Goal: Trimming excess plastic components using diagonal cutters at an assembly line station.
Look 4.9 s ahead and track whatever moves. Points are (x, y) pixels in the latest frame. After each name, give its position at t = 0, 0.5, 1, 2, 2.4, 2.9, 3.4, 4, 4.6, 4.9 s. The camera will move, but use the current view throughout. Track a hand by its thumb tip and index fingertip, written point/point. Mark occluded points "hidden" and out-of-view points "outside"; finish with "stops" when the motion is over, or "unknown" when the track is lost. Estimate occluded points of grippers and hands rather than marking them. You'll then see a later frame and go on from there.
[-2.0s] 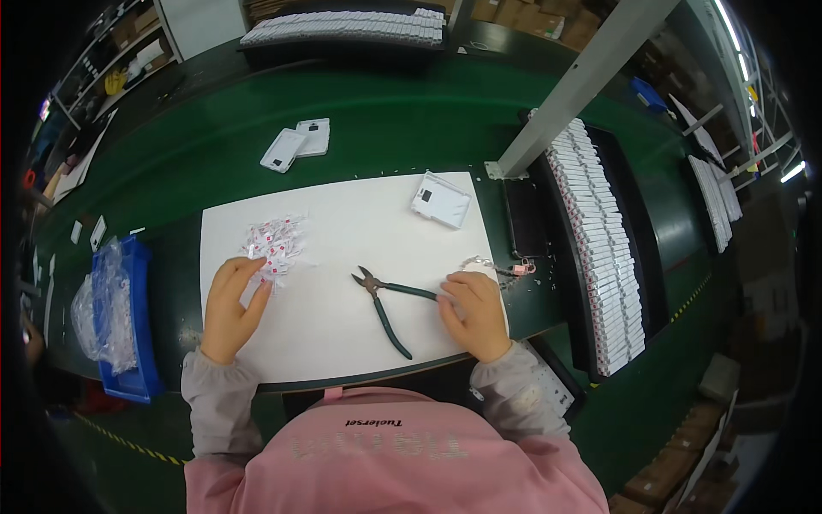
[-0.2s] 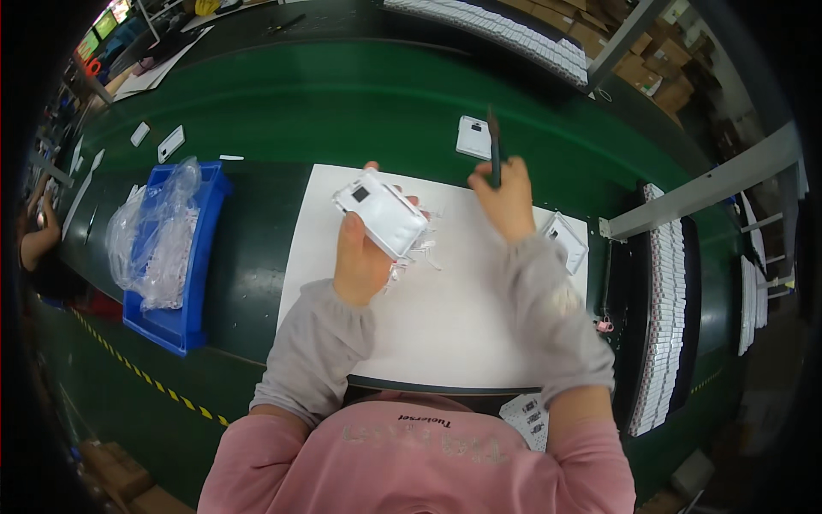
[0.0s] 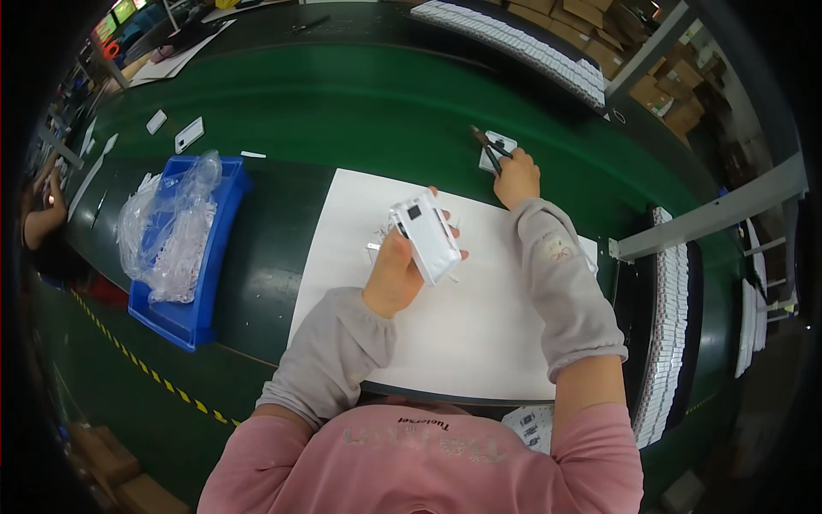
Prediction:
green-handled diagonal cutters: (491, 149) (332, 181) (459, 238) (513, 248) (543, 257) (542, 259) (540, 258) (527, 250) (463, 287) (457, 288)
white plastic casing: (426, 238) (476, 365) (382, 228) (491, 277) (489, 279) (487, 280) (491, 283) (488, 272) stops
white plastic casing: (498, 152) (329, 197) stops
small white insert with red mark: hidden hidden hidden (476, 266) (489, 285) (484, 276) (485, 276) (482, 275) hidden hidden
left hand: (394, 240)/(431, 191) (435, 382)/(506, 363) (320, 219)/(394, 174) (441, 256)/(461, 228) (471, 287)/(471, 227) (485, 298)/(472, 236) (488, 302)/(478, 243) (483, 300)/(480, 246) (414, 235)/(465, 230) (414, 239)/(471, 237)
right hand: (495, 173)/(500, 165) (355, 206)/(358, 197) (455, 278)/(467, 271) (484, 281)/(486, 280) (496, 298)/(496, 293) (492, 290)/(493, 290) (496, 292)/(496, 289) (486, 291)/(485, 284) (475, 325)/(471, 325) (463, 325)/(456, 327)

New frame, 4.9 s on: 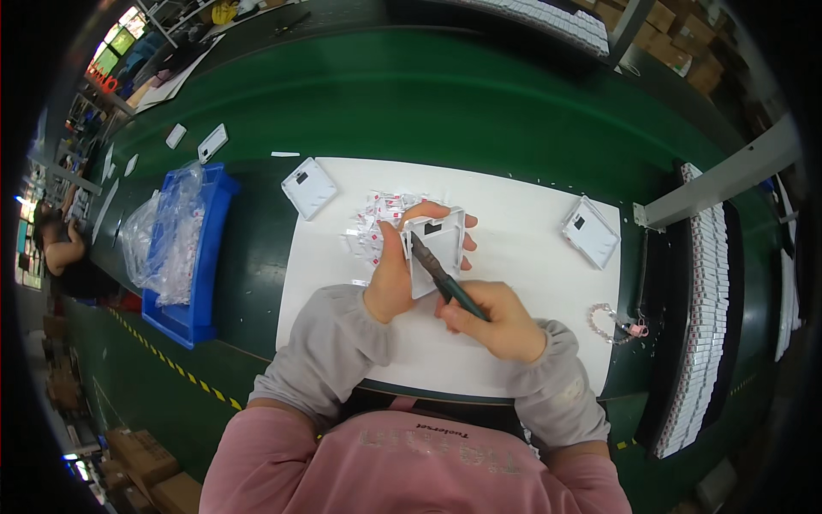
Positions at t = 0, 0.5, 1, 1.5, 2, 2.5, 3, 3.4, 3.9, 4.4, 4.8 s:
green-handled diagonal cutters: (438, 272) (434, 269) (440, 268) (428, 269) (587, 200) (614, 195) (574, 206) (565, 188) (449, 174) (524, 215) (520, 218)
white plastic casing: (434, 251) (431, 248) (446, 250) (434, 248) (554, 251) (597, 237) (595, 226) (603, 235) stops
white plastic casing: (310, 188) (310, 188) (310, 188) (310, 188) (310, 188) (305, 184) (293, 183) (319, 170) (376, 203) (463, 253) (457, 239)
left hand: (373, 220)/(447, 211) (399, 223)/(439, 201) (403, 228)/(443, 201) (385, 226)/(424, 197) (359, 207)/(347, 173) (298, 189)/(272, 165) (276, 174)/(285, 159) (271, 170)/(305, 135) (336, 173)/(383, 150) (467, 268)/(459, 193) (474, 272)/(463, 203)
right hand: (445, 315)/(442, 317) (447, 304)/(435, 321) (443, 311)/(446, 316) (439, 306)/(436, 317) (566, 228)/(575, 231) (593, 231)/(613, 226) (572, 243)/(586, 230) (544, 220)/(563, 219) (468, 202)/(472, 191) (473, 266)/(476, 264) (472, 263)/(479, 269)

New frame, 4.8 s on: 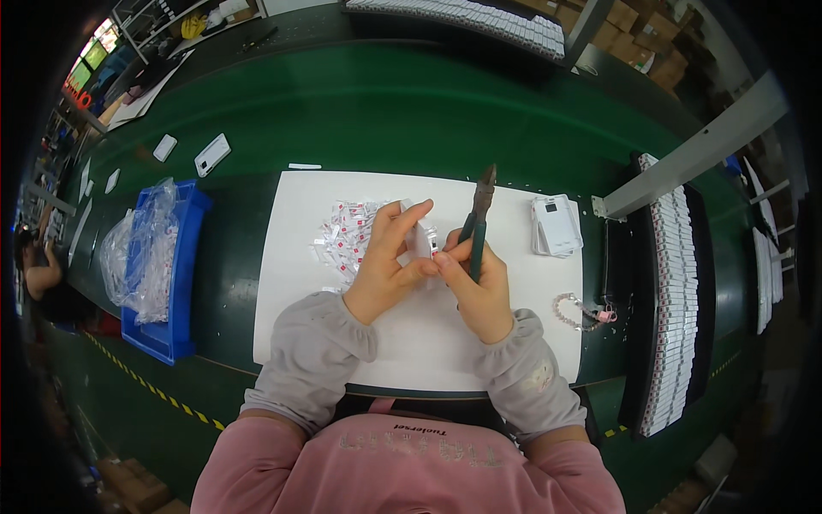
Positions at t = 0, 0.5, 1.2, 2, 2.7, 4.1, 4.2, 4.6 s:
green-handled diagonal cutters: (479, 216) (486, 218) (442, 228) (415, 264) (398, 269) (540, 187) (601, 195) (595, 196)
white plastic casing: (421, 240) (426, 243) (424, 251) (410, 252) (400, 242) (492, 220) (555, 219) (563, 219)
white plastic casing: (212, 154) (212, 154) (212, 154) (212, 154) (212, 154) (212, 154) (212, 154) (252, 146)
left hand: (439, 270)/(425, 206) (431, 258)/(434, 219) (404, 249)/(431, 221) (363, 211)/(416, 210) (359, 213)/(405, 202) (342, 177)/(336, 138) (279, 153)/(267, 119) (250, 164)/(239, 137)
right hand: (437, 261)/(444, 267) (442, 262)/(449, 266) (423, 271)/(430, 271) (423, 301)/(439, 307) (416, 295)/(409, 324) (521, 216)/(529, 218) (578, 219)/(585, 226) (585, 221)/(594, 227)

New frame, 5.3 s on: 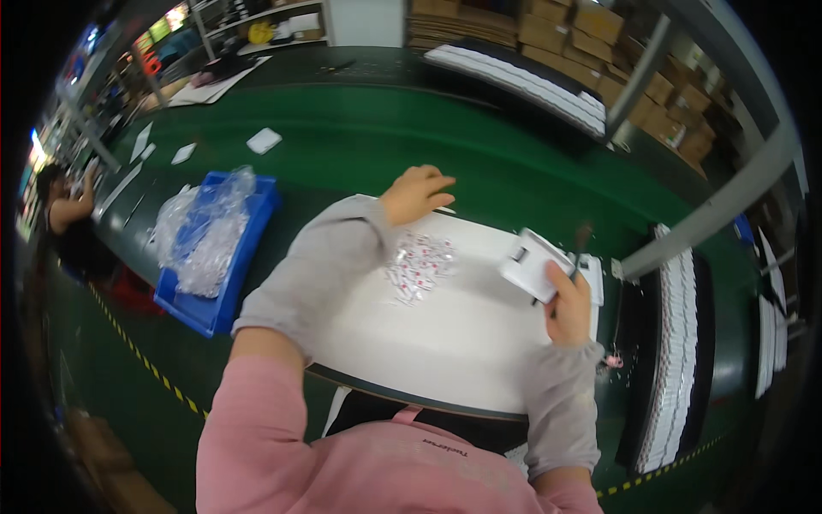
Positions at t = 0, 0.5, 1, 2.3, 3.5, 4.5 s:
green-handled diagonal cutters: (575, 257) (586, 269) hidden (474, 247) (520, 271) (534, 266)
white plastic casing: (537, 265) (538, 287) (497, 278) (500, 246) (514, 284) (508, 281)
thin white plastic strip: (442, 208) (303, 105) hidden hidden hidden hidden
left hand: (454, 207)/(455, 188) (294, 128)/(293, 129) (288, 183)/(285, 139) (397, 224)/(421, 203) (455, 264)/(495, 268) (493, 309)/(496, 253)
right hand: (552, 267)/(549, 261) (563, 283)/(557, 273) (526, 274)/(515, 264) (474, 278)/(478, 278) (503, 297)/(504, 279) (508, 298)/(508, 298)

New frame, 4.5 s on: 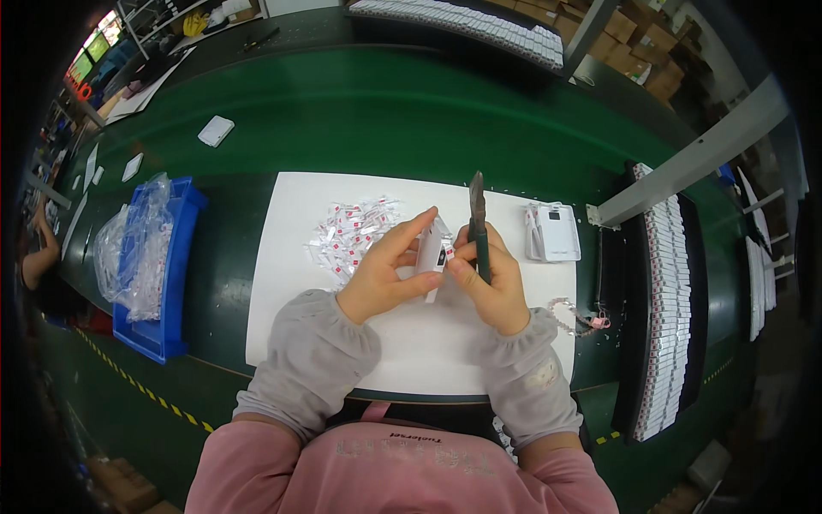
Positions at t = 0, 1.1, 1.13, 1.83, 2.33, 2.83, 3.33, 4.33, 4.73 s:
green-handled diagonal cutters: (479, 224) (417, 264) (415, 263) (394, 264) (472, 238) (447, 232) (430, 250) (404, 265) (400, 264)
white plastic casing: (434, 257) (394, 241) (393, 241) (394, 241) (419, 252) (425, 257) (397, 245) (410, 244) (406, 241)
left hand: (437, 280)/(432, 212) (340, 211)/(400, 196) (341, 212)/(402, 198) (348, 208)/(400, 200) (391, 232)/(411, 209) (389, 232)/(402, 212) (364, 211)/(401, 193) (363, 211)/(409, 199) (360, 211)/(406, 198)
right hand: (451, 267)/(452, 266) (425, 302)/(421, 302) (424, 301)/(420, 304) (415, 292)/(416, 329) (426, 282)/(444, 271) (425, 272)/(442, 273) (421, 284)/(419, 294) (407, 300)/(405, 311) (400, 300)/(401, 313)

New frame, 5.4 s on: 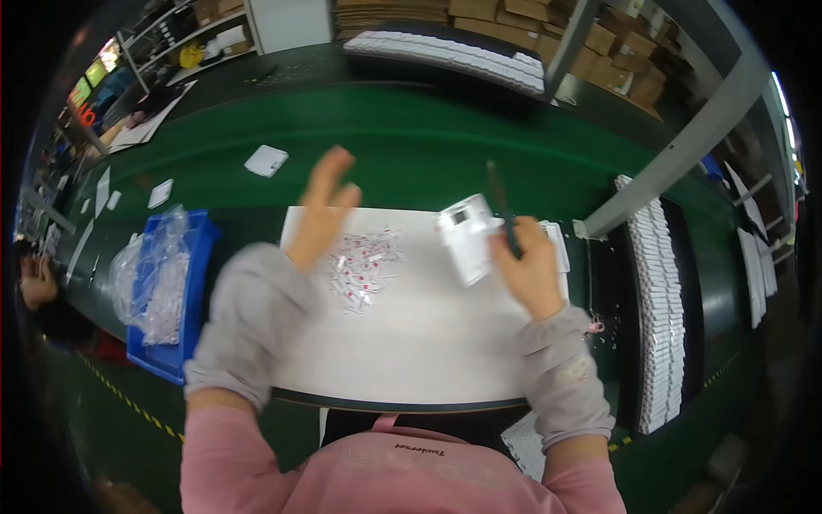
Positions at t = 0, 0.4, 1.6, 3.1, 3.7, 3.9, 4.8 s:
green-handled diagonal cutters: (505, 212) (576, 226) (476, 236) (433, 261) (408, 297) (393, 299) (464, 264)
white plastic casing: (469, 239) (549, 247) stops
white plastic casing: (266, 161) (274, 160) (392, 263) (418, 284) (403, 279) (396, 273) (430, 290)
left hand: (332, 193)/(334, 155) (257, 175)/(278, 146) (380, 250)/(382, 213) (398, 265)/(430, 250) (351, 250)/(406, 246) (344, 249)/(400, 243) (413, 279)/(429, 257)
right hand: (494, 240)/(504, 243) (572, 250)/(581, 257) (443, 279)/(443, 278) (420, 297)/(425, 296) (415, 328)/(410, 336) (403, 326)/(396, 349) (421, 305)/(444, 295)

